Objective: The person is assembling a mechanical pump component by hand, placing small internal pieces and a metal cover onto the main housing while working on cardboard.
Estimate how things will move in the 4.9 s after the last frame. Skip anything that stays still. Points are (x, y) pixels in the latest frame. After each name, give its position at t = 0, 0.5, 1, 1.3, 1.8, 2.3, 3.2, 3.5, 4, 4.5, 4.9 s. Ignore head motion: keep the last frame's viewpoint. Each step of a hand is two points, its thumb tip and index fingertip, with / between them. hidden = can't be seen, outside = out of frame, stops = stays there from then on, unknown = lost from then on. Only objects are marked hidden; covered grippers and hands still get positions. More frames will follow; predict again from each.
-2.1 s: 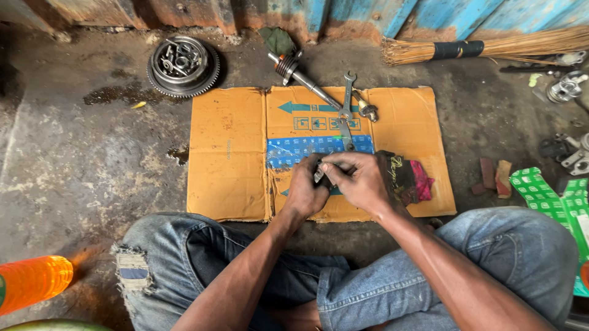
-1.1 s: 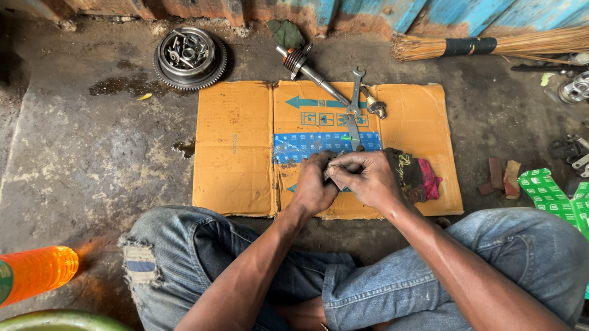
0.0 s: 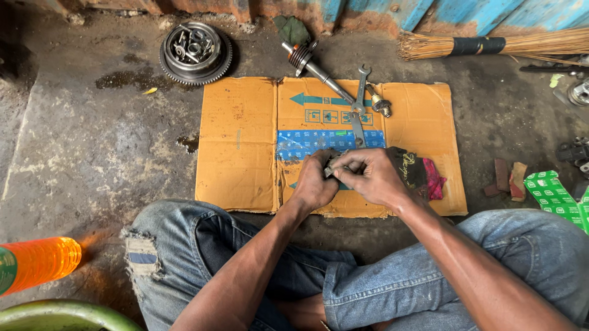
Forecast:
left hand: (336, 176)/(342, 163) (343, 173)/(342, 161) (340, 178)/(343, 164) (340, 173)/(343, 162) (344, 165)/(338, 146) (306, 124)/(346, 145) (315, 142)/(341, 141) (314, 142)/(336, 141) (313, 137)/(341, 142) (313, 142)/(336, 143) (316, 143)/(338, 146)
right hand: (337, 174)/(333, 168) (337, 164)/(334, 162) (334, 172)/(331, 166) (338, 172)/(334, 167) (354, 149)/(353, 142) (349, 147)/(345, 139) (347, 154)/(332, 162) (347, 151)/(336, 149) (344, 160)/(329, 160) (343, 157)/(330, 156) (337, 161)/(329, 161)

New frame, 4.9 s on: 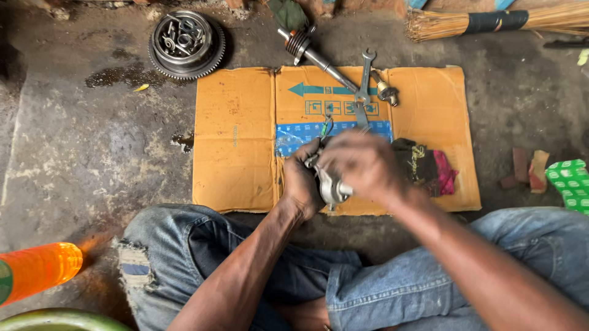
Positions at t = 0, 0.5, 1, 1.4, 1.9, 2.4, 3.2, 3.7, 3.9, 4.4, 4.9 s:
grey metal pump housing with wire: (329, 180) (329, 172) (329, 181) (331, 178) (335, 199) (322, 205) (319, 205) (319, 201) (320, 207) stops
left hand: (312, 145)/(335, 147) (299, 134)/(331, 136) (297, 138)/(337, 150) (314, 145)/(337, 144) (327, 151)/(355, 161) (331, 145)/(355, 189) (332, 153)/(358, 192) (331, 154)/(355, 191) (338, 157)/(359, 193) (325, 150)/(355, 200) (322, 149)/(357, 195)
right hand: (334, 164)/(325, 165) (335, 148)/(333, 142) (309, 162)/(310, 157) (313, 149)/(317, 148) (323, 164)/(320, 153) (327, 174)/(321, 158) (322, 166)/(322, 150) (320, 176)/(312, 155) (322, 173)/(323, 157) (321, 170)/(319, 162) (320, 182)/(317, 178)

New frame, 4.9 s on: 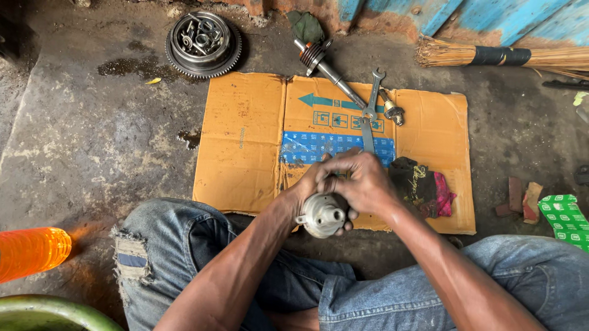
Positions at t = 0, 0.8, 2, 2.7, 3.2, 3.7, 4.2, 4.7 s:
grey metal pump housing with wire: (324, 210) (319, 204) (319, 201) (321, 202) (323, 202) (323, 198) stops
small piece of sandpaper: (334, 161) (337, 158) (331, 163) (332, 166) hidden hidden hidden (343, 147)
left hand: (328, 151)/(359, 200) (342, 156)/(358, 203) (334, 156)/(360, 194) (336, 156)/(353, 193) (327, 148)/(355, 183) (338, 155)/(355, 181) (335, 150)/(354, 172) (338, 145)/(360, 181)
right hand: (325, 183)/(323, 178) (339, 161)/(333, 152) (326, 175)/(323, 161) (329, 170)/(327, 160) (345, 173)/(322, 168) (354, 164)/(329, 162) (352, 158)/(335, 158) (356, 144)/(337, 142)

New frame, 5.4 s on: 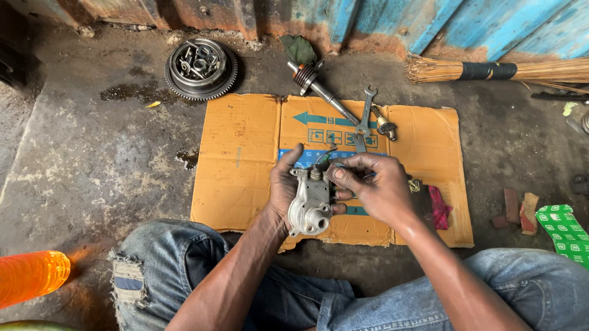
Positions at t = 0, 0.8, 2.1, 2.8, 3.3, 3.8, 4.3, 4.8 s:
grey metal pump housing with wire: (311, 201) (314, 193) (318, 194) (318, 198) (321, 200) (323, 200) (319, 193) (303, 189)
small piece of sandpaper: (333, 172) (345, 167) (341, 172) (341, 168) (335, 172) (335, 168) (347, 173) (347, 170)
left hand: (297, 145)/(338, 162) (308, 141)/(341, 170) (305, 148)/(340, 171) (310, 152)/(337, 176) (312, 151)/(339, 180) (314, 152)/(340, 177) (308, 146)/(333, 172) (312, 160)/(300, 164)
right hand: (335, 172)/(334, 169) (340, 169)/(340, 164) (339, 165)/(344, 166) (340, 169)/(343, 166) (333, 169)/(336, 166) (335, 163)/(338, 163) (338, 164)/(338, 166) (339, 165)/(336, 154)

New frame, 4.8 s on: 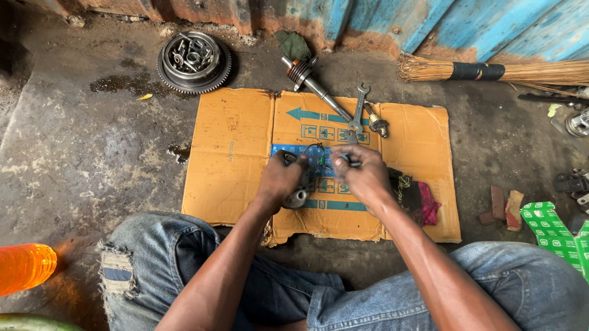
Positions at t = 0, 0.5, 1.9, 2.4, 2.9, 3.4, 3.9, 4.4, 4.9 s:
left hand: (306, 155)/(294, 159) (303, 213)/(289, 154) (295, 215)/(286, 157) (299, 214)/(287, 157) (298, 215)/(288, 156) (293, 214)/(287, 156) stops
right hand: (332, 160)/(329, 150) (308, 169)/(310, 166) (317, 192)/(301, 185) (326, 182)/(310, 182) (326, 163)/(318, 167) (308, 171)/(312, 170) (306, 170)/(311, 168) (306, 170)/(309, 170) (309, 163)/(312, 161)

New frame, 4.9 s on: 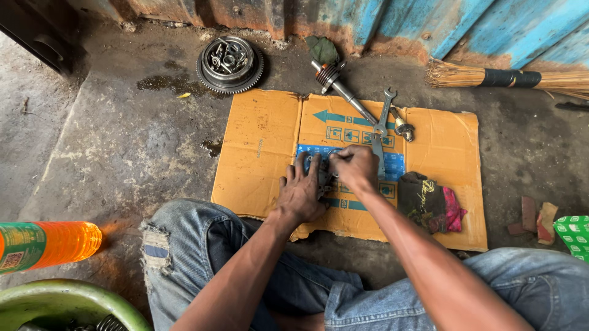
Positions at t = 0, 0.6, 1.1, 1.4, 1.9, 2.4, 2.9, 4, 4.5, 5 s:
grey metal pump housing with wire: (323, 177) (342, 167) (342, 163) (341, 167) (350, 188) (347, 193) (346, 199) (343, 195) (344, 198) (347, 203)
small piece of sandpaper: hidden (371, 160) (353, 162) (348, 153) (358, 142) hidden hidden hidden hidden hidden
left hand: (316, 211)/(316, 150) (343, 189)/(338, 139) (352, 181)/(345, 139) (354, 177)/(349, 146) (333, 138)/(370, 164) (329, 153)/(355, 161) (331, 154)/(351, 163) (331, 147)/(351, 159) (334, 149)/(356, 159) (337, 155)/(361, 171)
right hand: (335, 159)/(337, 158) (370, 153)/(368, 147) (349, 158)/(345, 153) (351, 152)/(346, 144) (358, 143)/(357, 134) (343, 162)/(342, 156) (345, 158)/(342, 152) (345, 159)/(343, 152) (344, 154)/(342, 152) (349, 151)/(348, 145)

